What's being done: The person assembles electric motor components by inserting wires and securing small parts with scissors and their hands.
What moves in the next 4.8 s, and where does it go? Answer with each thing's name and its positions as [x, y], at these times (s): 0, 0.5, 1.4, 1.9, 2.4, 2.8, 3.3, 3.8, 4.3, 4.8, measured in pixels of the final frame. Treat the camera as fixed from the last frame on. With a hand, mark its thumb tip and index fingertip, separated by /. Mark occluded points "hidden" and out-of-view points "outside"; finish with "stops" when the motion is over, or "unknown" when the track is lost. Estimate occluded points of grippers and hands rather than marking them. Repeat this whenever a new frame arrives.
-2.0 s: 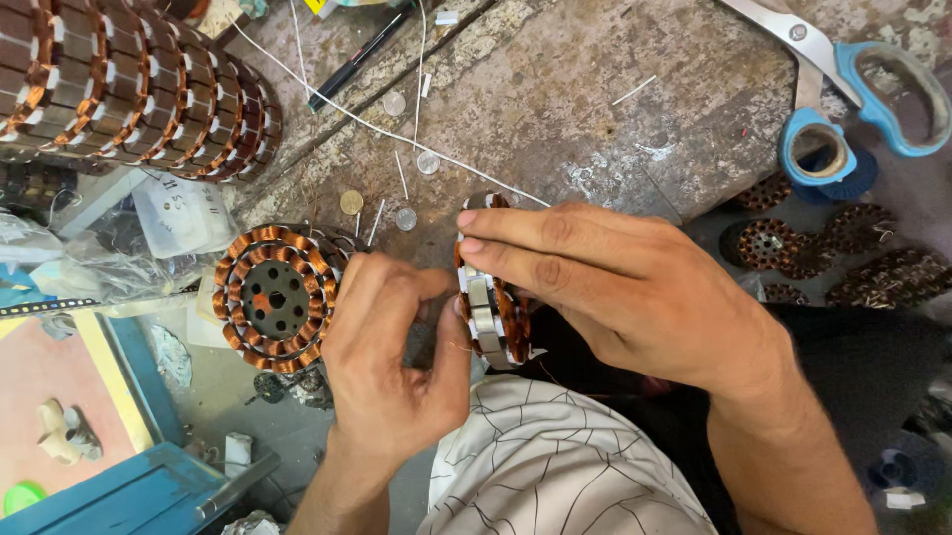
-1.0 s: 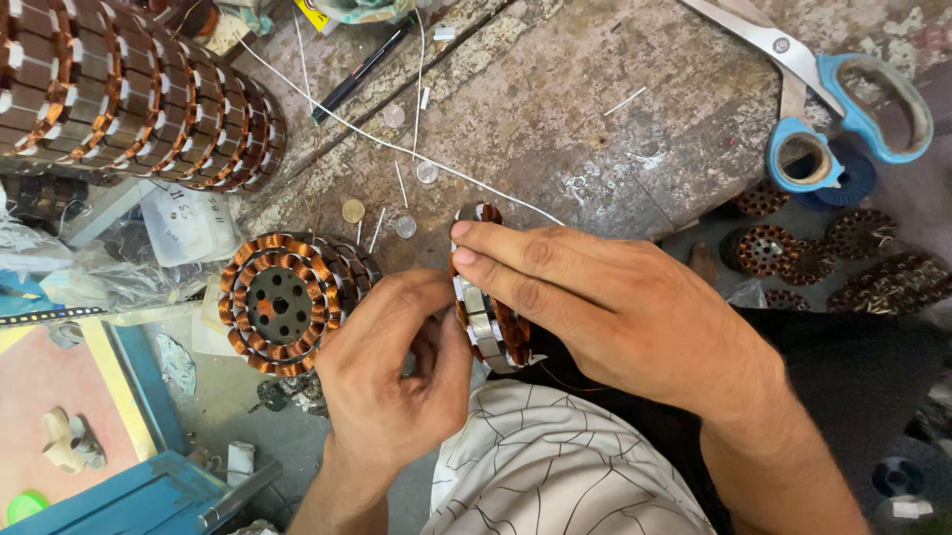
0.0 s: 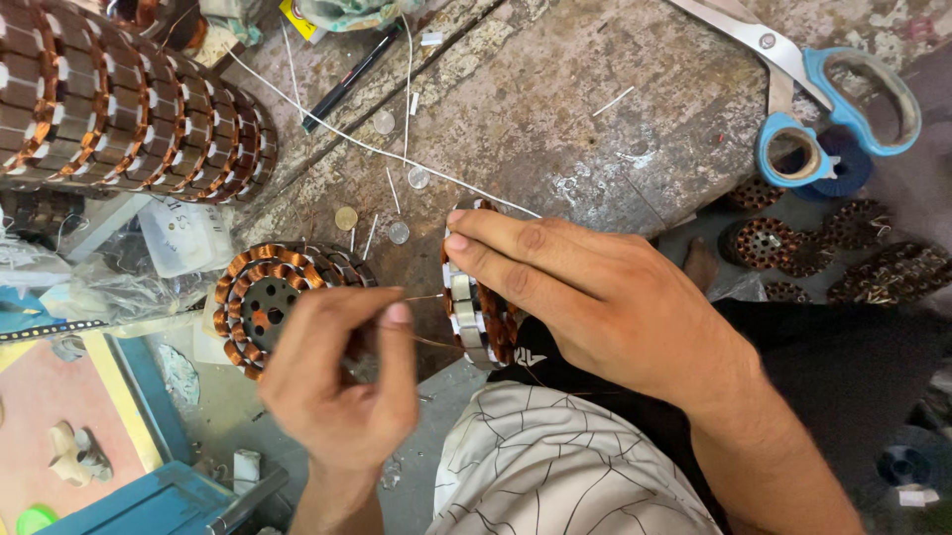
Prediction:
copper-wound stator: [479, 302] [496, 282] [492, 285] [494, 275] [495, 275] [496, 274] [500, 274] [497, 281] [470, 279] [500, 254]
blue-handled scissors: [781, 53] [781, 53] [820, 88] [780, 385] [687, 416] [683, 416] [676, 412] [720, 369] [769, 65] [768, 55]
left hand: [384, 304]/[379, 298] [511, 337]/[501, 271] [537, 369]/[497, 267] [519, 352]/[496, 257] unknown
right hand: [527, 280]/[454, 238] [558, 269]/[532, 215] [824, 197]/[903, 138] [850, 518]/[809, 446] [775, 514]/[757, 486] [771, 516]/[753, 484] [760, 511]/[743, 478] [759, 467]/[763, 432] [846, 74]/[817, 40] outside

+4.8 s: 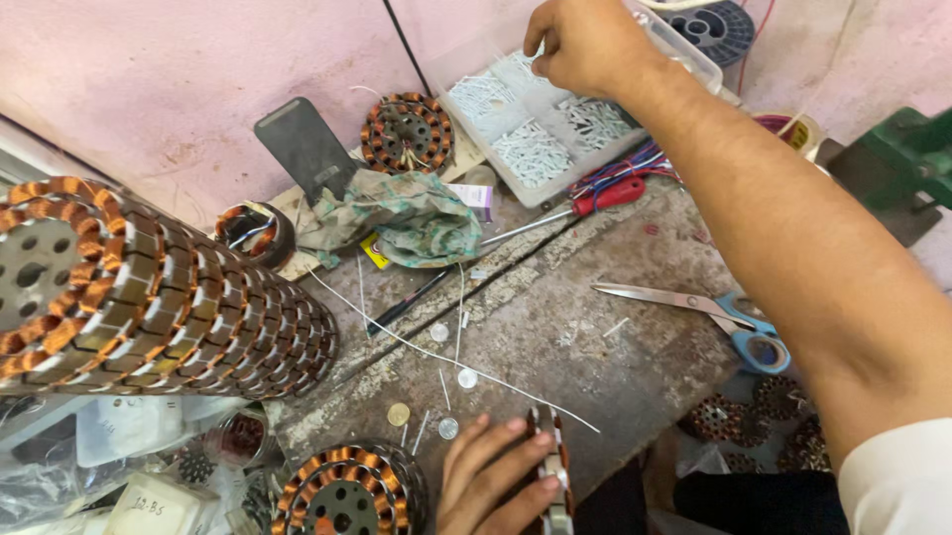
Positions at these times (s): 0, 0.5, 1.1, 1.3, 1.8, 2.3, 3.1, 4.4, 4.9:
copper-wound stator: [552, 468] [556, 457] [556, 458] [557, 460] [573, 459] [570, 460] [558, 469] [591, 465] [581, 443]
short white insulating sleeve: [535, 56] [567, 182] [611, 357] [611, 442] [578, 496] [578, 495] [563, 501] hidden hidden
left hand: [557, 502]/[552, 473] [564, 489]/[554, 479] [575, 527]/[549, 461] outside/[538, 459] [578, 527]/[533, 447] [577, 533]/[532, 452] outside/[536, 460] [585, 517]/[584, 490] [602, 509]/[634, 507]
right hand: [540, 69]/[536, 55] [524, 122]/[524, 109] [627, 371]/[620, 351] [626, 445]/[626, 425] [601, 508]/[604, 498] [593, 507]/[603, 488] [575, 515]/[573, 492] [655, 521]/[659, 498] outside

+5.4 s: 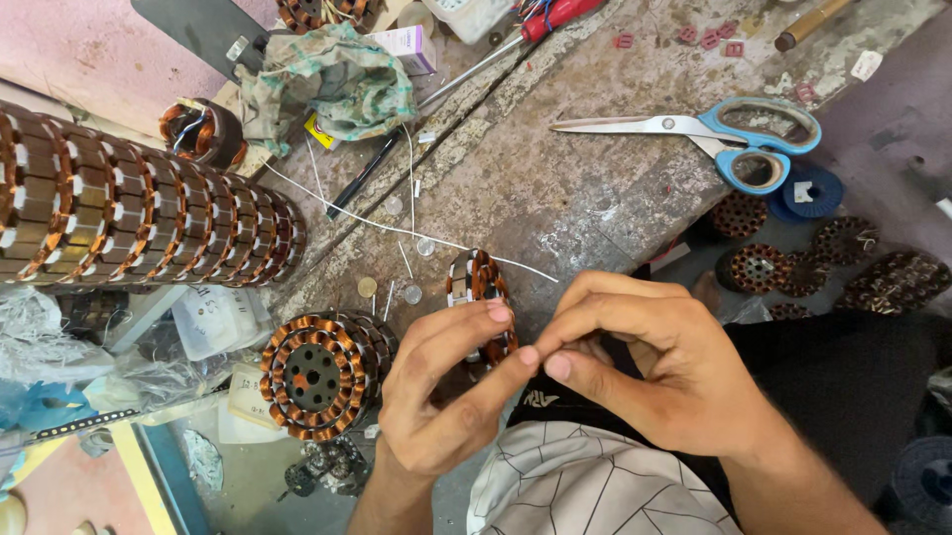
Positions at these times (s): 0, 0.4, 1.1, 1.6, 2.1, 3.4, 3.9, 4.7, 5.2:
copper-wound stator: [480, 300] [476, 293] [473, 292] [472, 294] [484, 312] [477, 317] [487, 319] [483, 326] [486, 317]
left hand: [535, 361]/[528, 354] [525, 349]/[515, 344] [519, 357]/[507, 349] [504, 367]/[509, 362] [495, 345]/[461, 312] [491, 360]/[464, 320] [490, 370]/[454, 318] [479, 365]/[439, 335] [457, 351]/[414, 332]
right hand: [551, 363]/[539, 356] [546, 378]/[543, 358] [537, 375]/[539, 353] [537, 381]/[539, 359] [529, 316]/[528, 313] [509, 338]/[500, 319] [529, 332]/[531, 319] [519, 345]/[510, 323] [533, 324]/[532, 306]

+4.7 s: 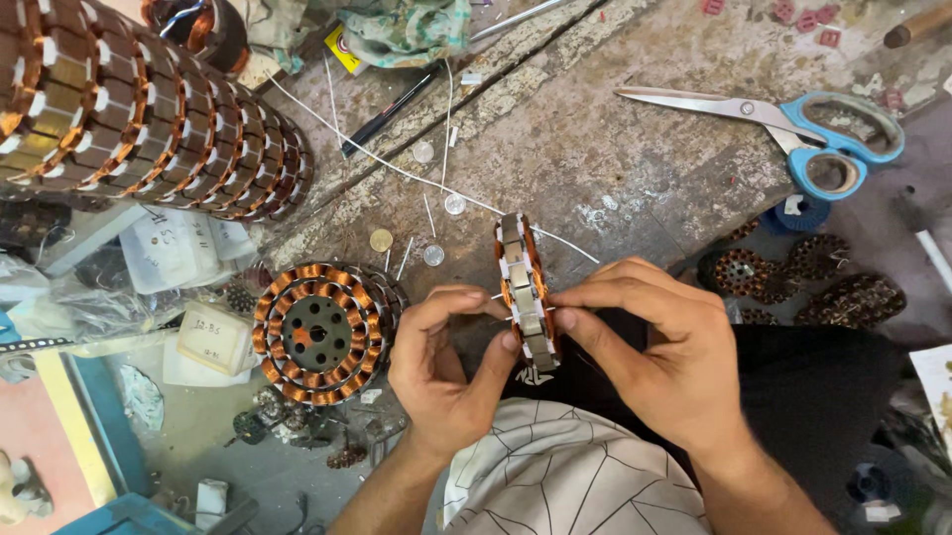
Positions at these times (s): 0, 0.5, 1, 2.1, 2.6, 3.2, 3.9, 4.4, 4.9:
copper-wound stator: [525, 293] [526, 283] [526, 285] [526, 284] [509, 280] [496, 283] [517, 285] [522, 292] [515, 280]
short white insulating sleeve: hidden hidden [508, 311] [505, 310] [491, 303] [486, 308] hidden hidden hidden
left hand: [509, 333]/[475, 296] [487, 316]/[445, 288] [445, 355]/[393, 314] [495, 323]/[488, 311] [481, 313]/[469, 303] [483, 316]/[467, 314] [497, 315]/[494, 308] [491, 326]/[478, 309] [485, 324]/[475, 309]
right hand: [564, 319]/[562, 293] [575, 297]/[580, 279] [516, 373]/[547, 200] [529, 373]/[537, 230] [538, 358]/[558, 209] [526, 354]/[551, 207] [511, 375]/[535, 233] [524, 378]/[535, 237] [519, 376]/[553, 300]

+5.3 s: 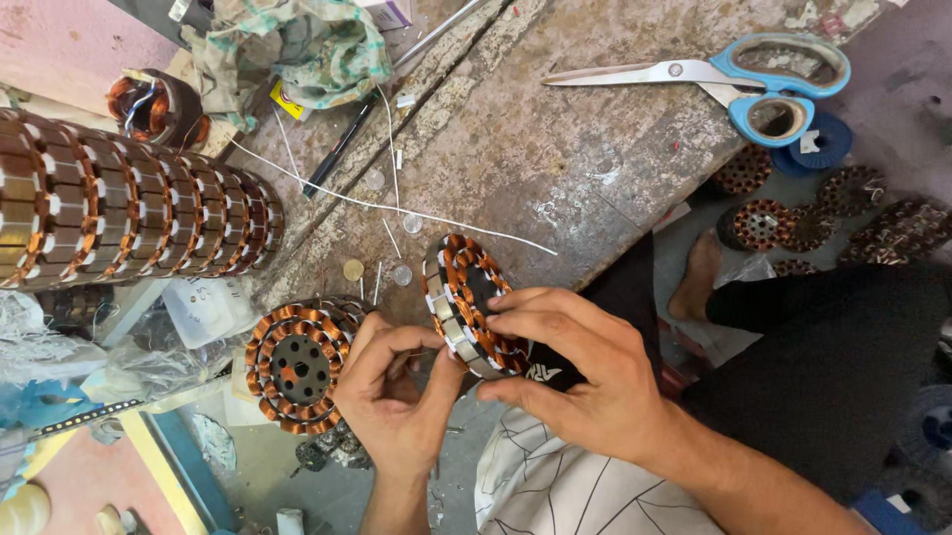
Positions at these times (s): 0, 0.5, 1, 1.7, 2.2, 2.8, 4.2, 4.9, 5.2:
copper-wound stator: [474, 306] [478, 308] [468, 301] [484, 312] [489, 317] [445, 331] [455, 310] [502, 312] [512, 301]
left hand: [457, 349]/[440, 339] [436, 334]/[432, 338] [468, 357]/[434, 317] [467, 324]/[450, 317] [484, 322]/[475, 311] [465, 334]/[443, 329] [465, 323]/[452, 296] [466, 349]/[461, 319] [492, 356]/[506, 297]
right hand: [485, 401]/[497, 322] [499, 390]/[515, 321] [490, 368]/[516, 300] [518, 323]/[523, 309] [530, 297]/[550, 248] [490, 288]/[465, 237] outside [545, 355]/[549, 344] [555, 345]/[558, 330]

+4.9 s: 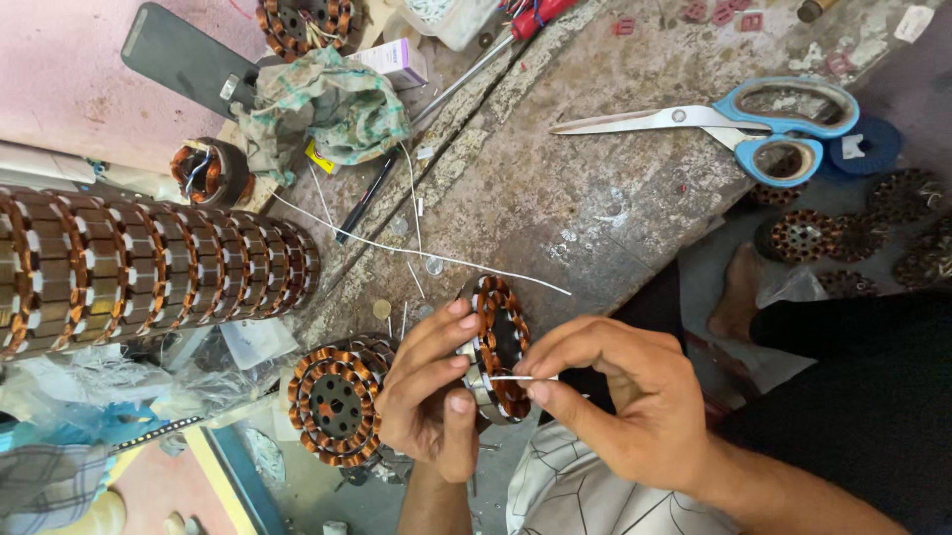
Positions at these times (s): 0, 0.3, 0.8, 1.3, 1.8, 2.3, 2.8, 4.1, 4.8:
copper-wound stator: [497, 349] [504, 340] [507, 333] [507, 331] [511, 330] [519, 333] [507, 341] [471, 345] [473, 341]
short white insulating sleeve: [521, 377] [532, 367] [532, 369] [531, 365] [535, 370] [535, 369] [496, 381] hidden hidden
left hand: [464, 386]/[460, 356] [487, 392]/[497, 337] [497, 403]/[501, 353] [505, 399]/[485, 348] [503, 401]/[503, 342] [517, 406]/[525, 347] [521, 397]/[495, 366] [486, 384]/[471, 360] [478, 367]/[462, 362]
right hand: [542, 389]/[545, 378] [551, 379]/[551, 365] [558, 380]/[553, 368] [555, 376]/[555, 364] [557, 379]/[553, 366] [547, 377]/[546, 366] [546, 372]/[540, 354] [513, 384]/[510, 328] [505, 379]/[504, 357]

